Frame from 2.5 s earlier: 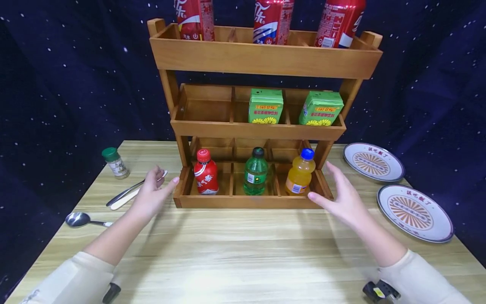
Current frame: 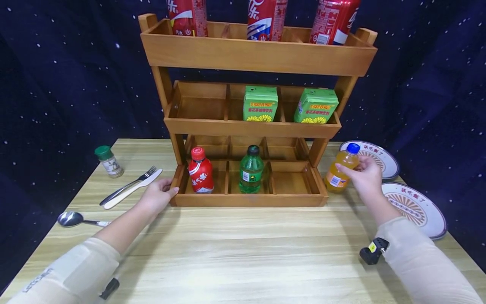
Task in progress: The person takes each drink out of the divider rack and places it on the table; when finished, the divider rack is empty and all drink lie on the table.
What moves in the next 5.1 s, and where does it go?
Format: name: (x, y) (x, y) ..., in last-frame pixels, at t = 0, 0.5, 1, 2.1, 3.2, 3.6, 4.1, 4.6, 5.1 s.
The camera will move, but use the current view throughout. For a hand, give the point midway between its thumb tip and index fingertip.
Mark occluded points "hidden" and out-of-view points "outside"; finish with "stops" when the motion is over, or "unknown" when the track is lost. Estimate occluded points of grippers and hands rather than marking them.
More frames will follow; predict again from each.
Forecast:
green soda bottle with dark cap: (251, 171) (251, 171) (251, 171) (251, 171) (353, 190) (348, 203) stops
right hand: (339, 162) (337, 165) (347, 155) (245, 167) (348, 184) (343, 195) (350, 188) (262, 170) (200, 171)

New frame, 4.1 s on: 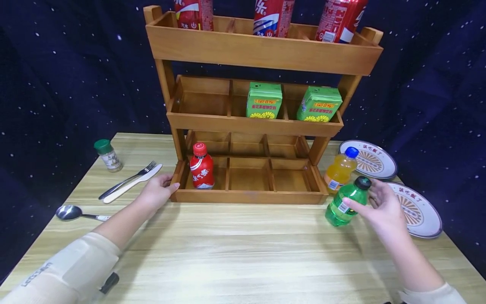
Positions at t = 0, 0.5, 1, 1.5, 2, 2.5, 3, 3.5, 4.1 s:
red and white drink bottle: (202, 167) (202, 167) (202, 167) (203, 167) (256, 161) (310, 197) (309, 200) (319, 201) (319, 201)
right hand: (351, 186) (265, 167) (201, 167) (200, 169) (253, 162) (306, 194) (304, 197) (329, 145) (320, 104)

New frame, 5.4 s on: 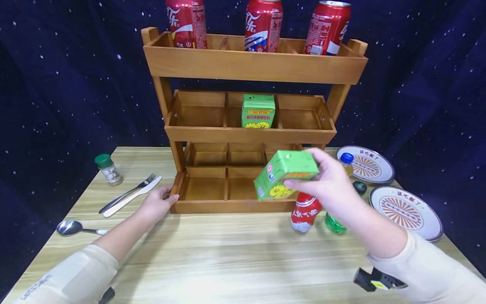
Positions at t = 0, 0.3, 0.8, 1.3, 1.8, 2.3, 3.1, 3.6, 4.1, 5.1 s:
green chrysanthemum tea carton: (286, 175) (263, 217) (265, 216) stops
green chrysanthemum tea carton: (258, 111) (258, 111) (258, 111) (258, 111) (258, 111) (259, 112) (255, 119) (214, 204) (212, 219) (221, 217)
right hand: (283, 170) (259, 209) (261, 210) (260, 194) (266, 112) (255, 112) (253, 118) (213, 198) (211, 213) (256, 114)

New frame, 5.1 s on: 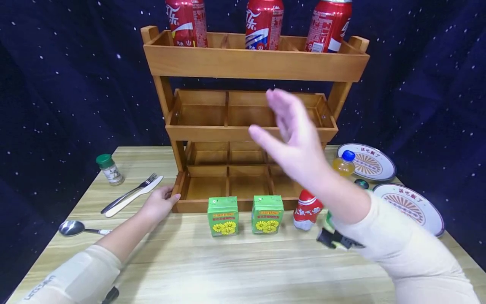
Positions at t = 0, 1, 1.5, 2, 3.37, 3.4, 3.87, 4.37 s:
red Coca-Cola can: (329, 25) (329, 26) (302, 75) (260, 152) (176, 223) stops
right hand: (257, 112) (324, 13) unknown

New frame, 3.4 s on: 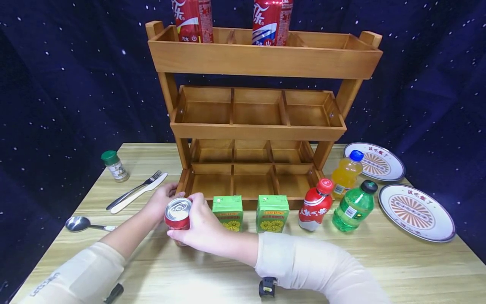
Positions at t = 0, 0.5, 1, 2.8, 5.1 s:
red Coca-Cola can with blue stripe: (272, 22) (272, 22) (271, 20) (169, 241) (160, 267)
right hand: (176, 214) (192, 162) (267, 0) (161, 236) (186, 4)

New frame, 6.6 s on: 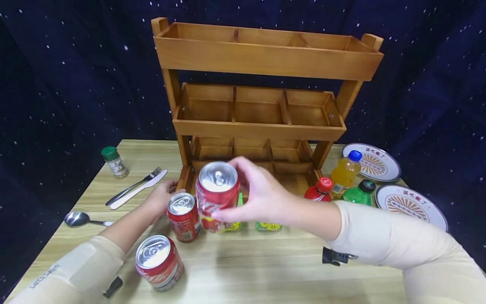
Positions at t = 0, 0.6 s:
red Coca-Cola can: (218, 197) (211, 252)
right hand: (214, 193) (207, 248)

